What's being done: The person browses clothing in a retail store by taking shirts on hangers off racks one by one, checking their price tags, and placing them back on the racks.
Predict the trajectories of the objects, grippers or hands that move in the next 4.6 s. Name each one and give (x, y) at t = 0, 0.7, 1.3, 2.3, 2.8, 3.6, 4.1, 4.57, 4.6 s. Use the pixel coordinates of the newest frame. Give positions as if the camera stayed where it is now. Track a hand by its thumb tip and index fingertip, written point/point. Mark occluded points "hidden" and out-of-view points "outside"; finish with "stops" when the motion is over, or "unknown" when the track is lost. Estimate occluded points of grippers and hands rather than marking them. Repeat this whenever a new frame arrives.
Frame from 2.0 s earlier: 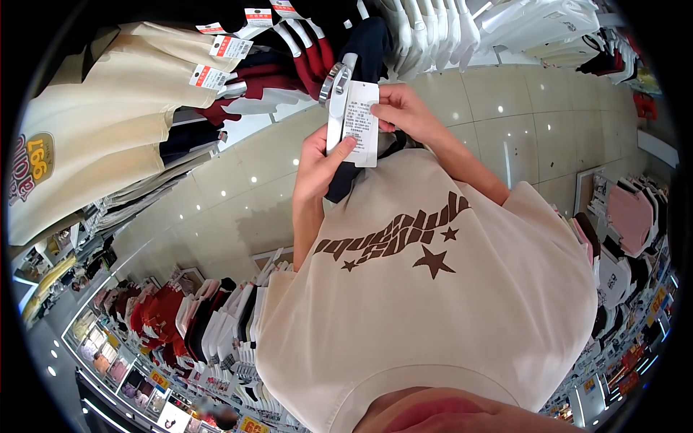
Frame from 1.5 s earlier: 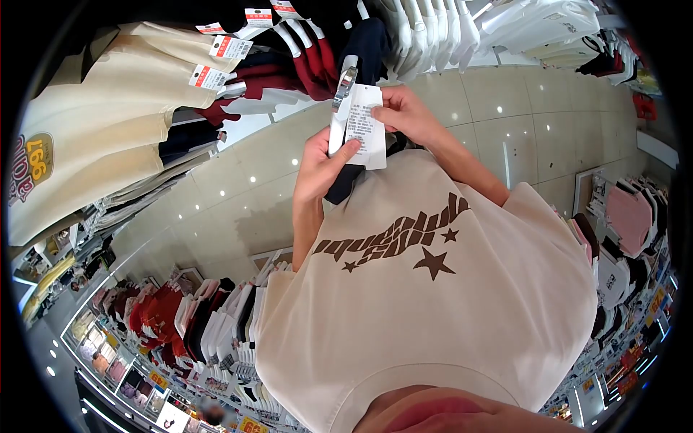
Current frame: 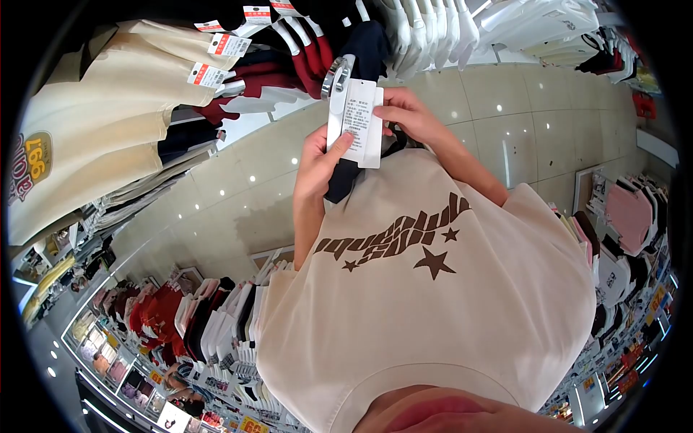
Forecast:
right hand: (376, 109)/(360, 112) (373, 116)/(354, 109) (370, 124)/(353, 103) (380, 110)/(359, 95) (375, 115)/(359, 98) (372, 91)/(369, 84) (369, 99)/(366, 90) (359, 112)/(350, 93) (361, 109)/(352, 89)

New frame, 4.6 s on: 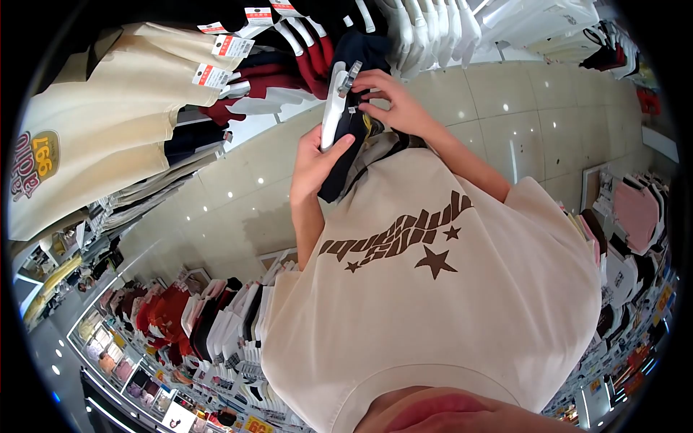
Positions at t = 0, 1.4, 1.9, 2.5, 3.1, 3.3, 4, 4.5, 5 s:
navy graphic T-shirt on a white hanger: (350, 113) (281, 117) (318, 113) (333, 110) (329, 107) (331, 111) (331, 110) (331, 107) (330, 104)
left hand: (352, 135)/(348, 129) (218, 197)/(218, 174) (282, 132)/(280, 136) (331, 132)/(337, 117) (323, 145)/(333, 130) (330, 149)/(341, 134) (331, 146)/(344, 131) (332, 142)/(344, 130) (332, 140)/(343, 127)
right hand: (363, 106)/(353, 86) (417, 109)/(421, 105) (379, 78)/(380, 86) (345, 113)/(339, 100) (367, 107)/(340, 66) (366, 111)/(339, 67) (366, 114)/(341, 71) (367, 111)/(341, 65) (366, 108)/(343, 61)

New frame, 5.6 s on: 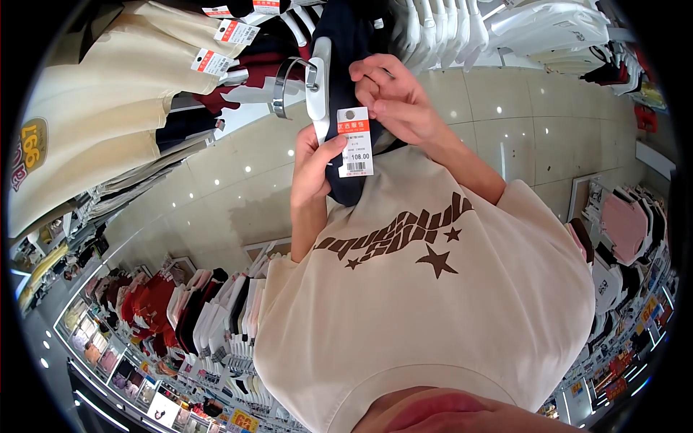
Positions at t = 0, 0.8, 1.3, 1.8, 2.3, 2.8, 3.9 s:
navy graphic T-shirt on a white hanger: (343, 100) (342, 97) (343, 98) (345, 98) (345, 99) (346, 101) (405, 121)
left hand: (341, 136)/(353, 124) (341, 135)/(350, 122) (341, 133)/(352, 124) (343, 134)/(354, 125) (343, 135)/(353, 126) (343, 137)/(353, 128) (381, 139)/(375, 126)
right hand: (378, 110)/(363, 62) (375, 107)/(363, 75) (374, 104)/(356, 77) (380, 104)/(361, 68) (379, 105)/(361, 71) (377, 109)/(360, 75) (468, 126)/(472, 117)

